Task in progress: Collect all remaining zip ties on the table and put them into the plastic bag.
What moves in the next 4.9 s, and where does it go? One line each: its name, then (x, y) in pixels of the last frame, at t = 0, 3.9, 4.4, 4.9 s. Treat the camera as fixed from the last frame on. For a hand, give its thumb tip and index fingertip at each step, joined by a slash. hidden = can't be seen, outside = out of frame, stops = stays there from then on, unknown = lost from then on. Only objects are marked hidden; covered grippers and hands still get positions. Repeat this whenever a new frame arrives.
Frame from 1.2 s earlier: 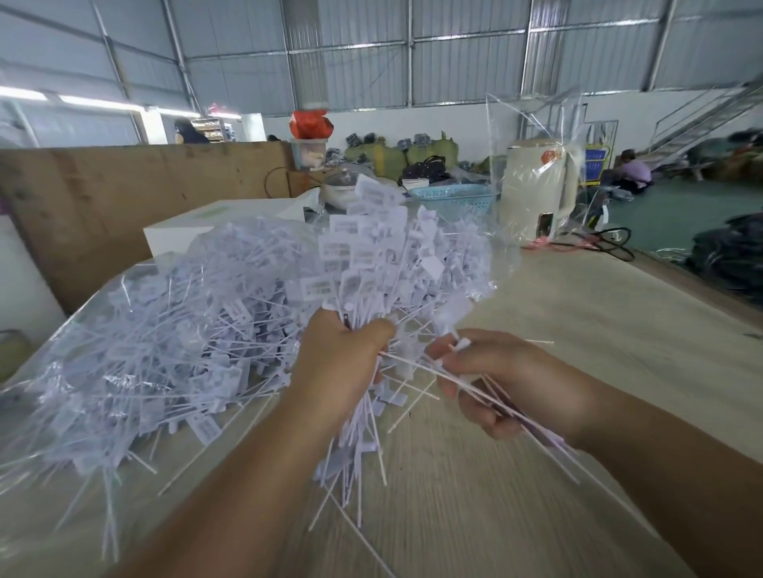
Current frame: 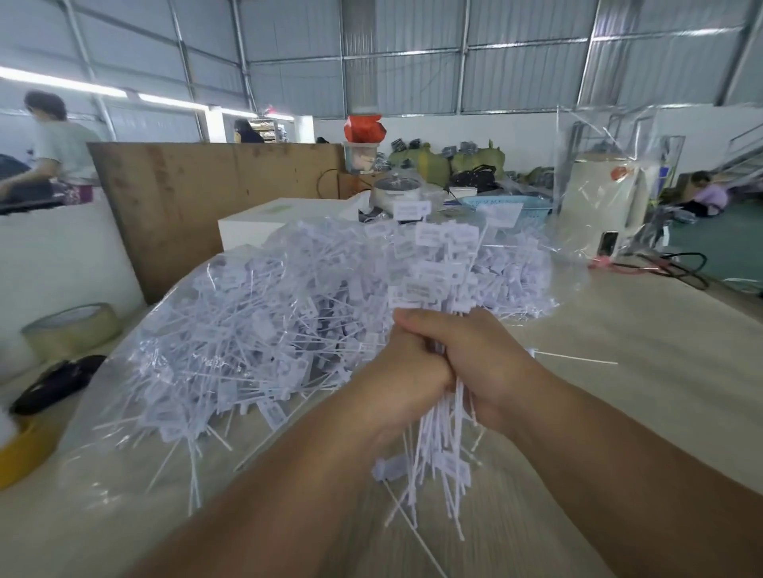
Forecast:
large clear plastic bag of zip ties: (250, 328) (211, 287) (199, 291) (231, 286)
left hand: (442, 357)/(461, 344) (267, 306)/(280, 305) (281, 314)/(294, 316) (269, 314)/(269, 302)

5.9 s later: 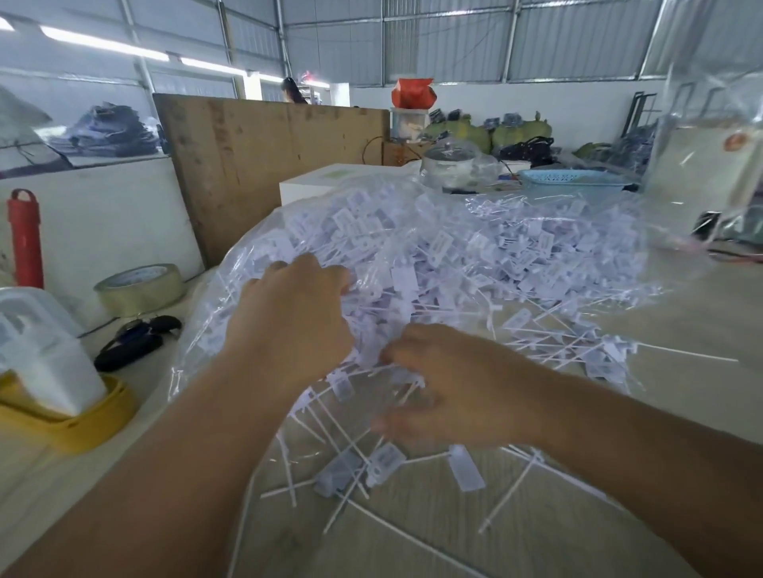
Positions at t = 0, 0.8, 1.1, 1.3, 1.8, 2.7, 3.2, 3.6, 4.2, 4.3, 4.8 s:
large clear plastic bag of zip ties: (334, 274) (344, 294) stops
loose bunch of white zip ties: (411, 447) (406, 433) (484, 425) (510, 405) (531, 393) (555, 421) (534, 403) (540, 415) (535, 380) (539, 383) (583, 383)
left hand: (337, 304)/(350, 270) (324, 388)/(270, 354) (396, 433)/(360, 384) (479, 436)/(438, 380) (555, 431)/(501, 371) (530, 405)/(472, 340) (542, 459)/(500, 322) (536, 441)/(547, 334) (387, 343)/(381, 304) (438, 355)/(417, 342) (577, 412)/(554, 420)
right hand: (372, 421)/(377, 360) (387, 442)/(374, 418) (507, 361)/(500, 322) (540, 362)/(547, 352) (528, 366)/(536, 355) (557, 376)/(607, 443) (490, 386)/(494, 376) (499, 413)/(500, 372) (529, 394)/(516, 362) (531, 385)/(520, 351) (558, 373)/(554, 354)

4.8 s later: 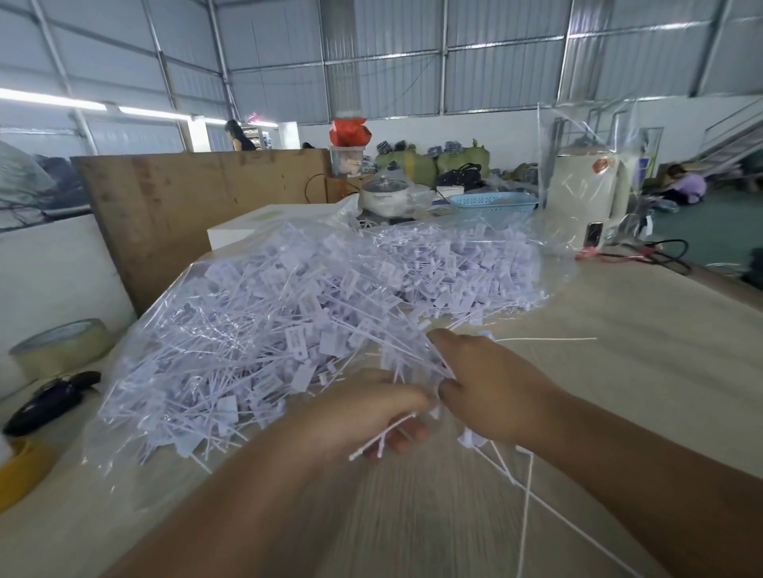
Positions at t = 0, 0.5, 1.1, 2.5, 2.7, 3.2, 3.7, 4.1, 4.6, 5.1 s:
loose bunch of white zip ties: (447, 381) (451, 375) (499, 376) (613, 411) (591, 427) (606, 421) (592, 430) (590, 433) (605, 405) (617, 407)
left hand: (442, 406)/(435, 416) (458, 386)/(458, 379) (526, 424)/(516, 404) (557, 444)/(538, 460) (594, 445)/(605, 475) (530, 442)/(524, 445) (516, 446)/(524, 436) (459, 384)/(460, 361) (448, 381)/(450, 382) (458, 377)/(468, 386)
right hand: (441, 375)/(436, 360) (445, 380)/(456, 383) (473, 385)/(473, 375) (596, 425)/(610, 436) (564, 432)/(583, 457) (606, 463)/(597, 438) (564, 452)/(576, 435) (584, 457)/(583, 444) (579, 415)/(600, 406) (593, 428)/(595, 417)

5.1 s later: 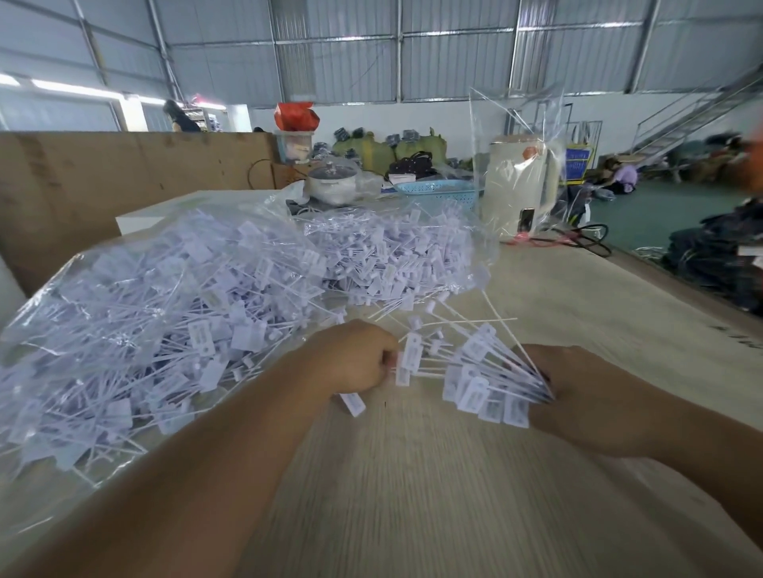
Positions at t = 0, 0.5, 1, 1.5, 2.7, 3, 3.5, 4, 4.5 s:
large clear plastic bag of zip ties: (167, 328) (167, 328) (167, 328) (179, 316) (81, 310) (105, 305) (117, 302) (124, 300) (131, 298)
loose bunch of white zip ties: (519, 384) (514, 369) (427, 370) (314, 374) (171, 269) (146, 250) (129, 268) (115, 290) (134, 307)
left hand: (382, 364)/(388, 371) (420, 383)/(422, 398) (445, 414)/(428, 403) (95, 306)/(91, 312) (98, 300)/(110, 306) (117, 319)/(132, 329) (116, 317)/(123, 325) (102, 314)/(96, 308) (130, 329)/(112, 311)
right hand: (496, 405)/(501, 394) (497, 398)/(496, 396) (394, 373)/(391, 366) (287, 418)/(267, 385) unknown

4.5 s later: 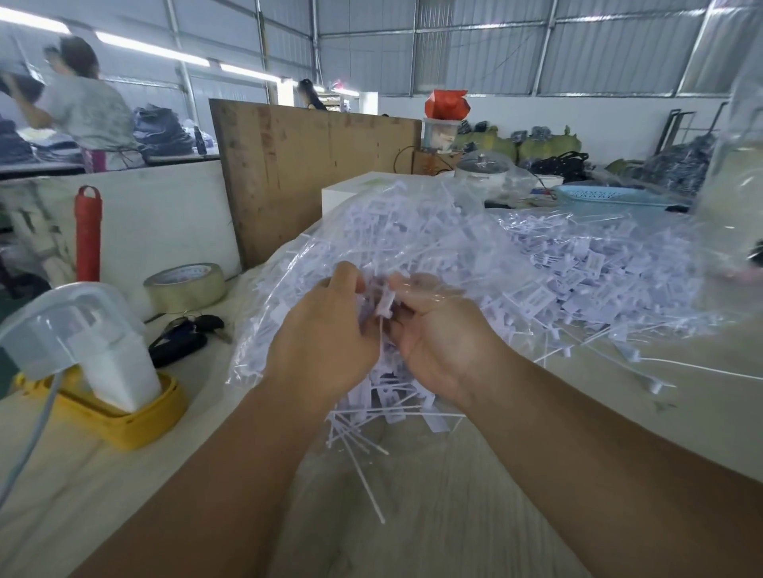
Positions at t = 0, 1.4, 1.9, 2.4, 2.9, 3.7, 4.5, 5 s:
large clear plastic bag of zip ties: (370, 274) (369, 286) (410, 301) (388, 297) (372, 295) (381, 297) (399, 312) (387, 306)
white tagged zip tie: hidden hidden (519, 429) (531, 411) (532, 405) (534, 397) (540, 388) (498, 411)
left hand: (375, 306)/(366, 285) (379, 344)/(392, 326) (443, 398)/(448, 350) (458, 378)/(457, 369) (462, 372)/(478, 352) (378, 367)/(401, 350) (515, 379)/(509, 390) (497, 334)/(487, 344)
right hand: (382, 280)/(373, 271) (377, 326)/(388, 339) (509, 399)/(531, 414) (580, 390)/(574, 405) (521, 311)/(523, 317) (609, 340)/(610, 348) (575, 379)/(576, 339) (531, 379)/(525, 306)

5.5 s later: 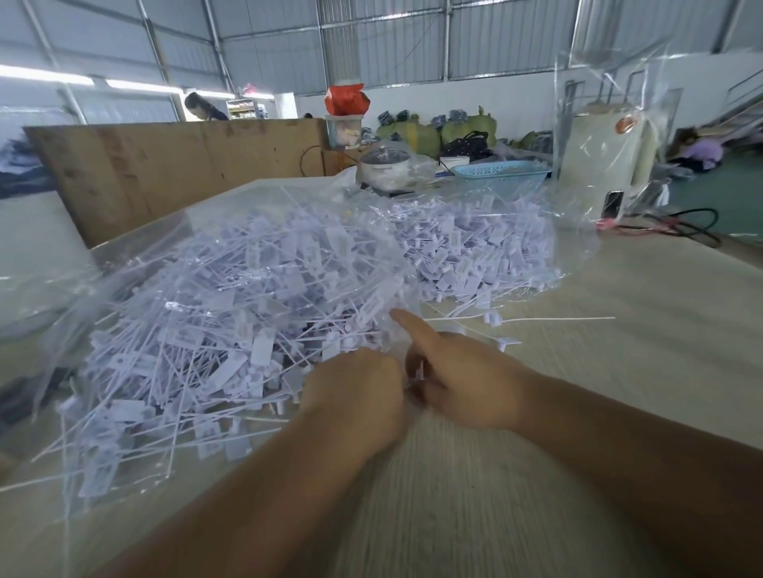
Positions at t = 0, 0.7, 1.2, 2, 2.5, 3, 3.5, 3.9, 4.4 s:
large clear plastic bag of zip ties: (232, 322) (228, 319) (228, 319) (203, 309) (208, 316) (217, 327) (221, 327) (226, 322) (237, 314)
white tagged zip tie: (415, 379) (395, 368) (362, 382) (397, 317) (377, 273) (408, 286) hidden hidden hidden
left hand: (402, 379)/(385, 374) (333, 355)/(308, 386) (355, 341)/(365, 358) (245, 276)/(257, 267) (317, 321)/(325, 310) (338, 330)/(349, 309) (367, 300)/(366, 286) (387, 285)/(368, 271) (358, 284)/(355, 272)
right hand: (413, 381)/(384, 304) (440, 370)/(464, 381) (343, 377)/(334, 392) (358, 290)/(343, 284) (373, 250)/(353, 256) (411, 256)/(412, 257) (407, 223)/(389, 227) (409, 294)/(420, 301) (388, 322)/(415, 356)

